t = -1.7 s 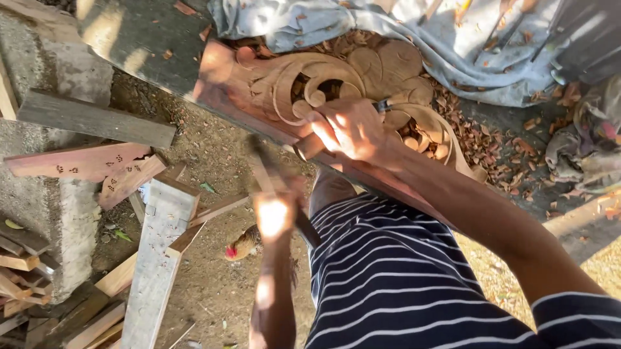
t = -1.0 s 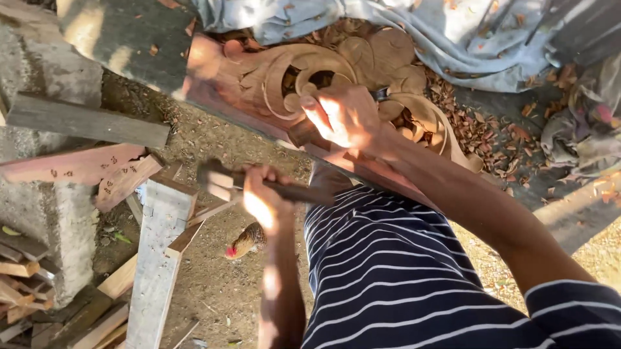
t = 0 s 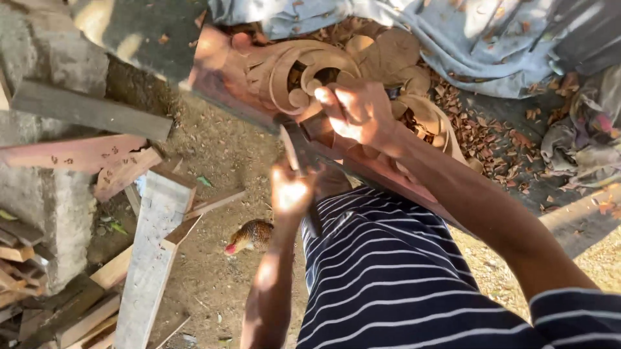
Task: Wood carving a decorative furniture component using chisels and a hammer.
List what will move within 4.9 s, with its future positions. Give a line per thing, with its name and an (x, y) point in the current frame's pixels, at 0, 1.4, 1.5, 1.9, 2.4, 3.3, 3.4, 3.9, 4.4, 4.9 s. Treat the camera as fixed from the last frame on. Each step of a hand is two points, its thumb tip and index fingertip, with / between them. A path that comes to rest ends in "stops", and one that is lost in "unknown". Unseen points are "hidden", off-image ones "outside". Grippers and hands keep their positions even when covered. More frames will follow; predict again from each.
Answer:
dark wooden mallet: (299, 170) (303, 191) (278, 203) (283, 197) (268, 199) (259, 192) (310, 178) (282, 158) (273, 143) (274, 169)
wood-handled chisel: (344, 114) (332, 134) (332, 127) (329, 126) (337, 123) (339, 119) (339, 120) (337, 104) (321, 85) (452, 113)
left hand: (314, 167)/(310, 169) (313, 196)/(301, 191) (301, 198)/(294, 194) (293, 184)/(294, 184) (293, 181)/(294, 180) (284, 182)/(302, 186) (304, 170)/(312, 177) (302, 161)/(302, 158) (292, 148)/(296, 147) (297, 186)/(294, 190)
right hand: (319, 106)/(342, 117) (306, 135)/(313, 135) (308, 134)/(311, 129) (302, 119)/(317, 124) (311, 111)/(323, 119) (315, 101)/(325, 101) (315, 100)/(329, 108) (321, 79)/(336, 91) (340, 87)/(334, 91) (431, 111)/(442, 92)

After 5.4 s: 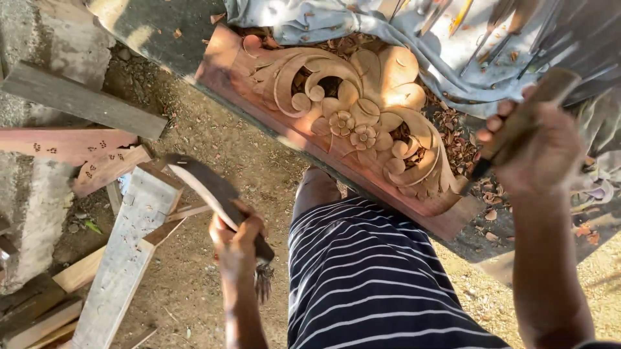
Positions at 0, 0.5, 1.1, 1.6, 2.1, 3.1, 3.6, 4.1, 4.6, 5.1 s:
dark wooden mallet: (221, 202) (231, 246) (269, 295) (347, 257) (360, 271) (347, 222) (352, 256) (359, 280) (347, 242) (346, 221)
wood-handled chisel: (519, 126) (336, 201) (357, 178) (358, 177) (362, 174) (361, 175) (364, 177) (358, 171) stops
left hand: (255, 219)/(250, 209) (270, 259)/(263, 251) (311, 272)/(304, 274) (344, 229)/(337, 232) (351, 233)/(340, 232) (351, 238)/(339, 227) (347, 240)/(338, 239) (344, 236)/(339, 235) (339, 234)/(331, 235) (345, 226)/(335, 229)
right hand: (559, 107)/(524, 98) (322, 244)/(326, 223) (347, 201)/(346, 193) (345, 200)/(355, 195) (350, 199)/(362, 195) (348, 200)/(359, 193) (349, 199)/(361, 191) (346, 197)/(358, 188) (340, 194)/(353, 183) (344, 191)/(352, 184)

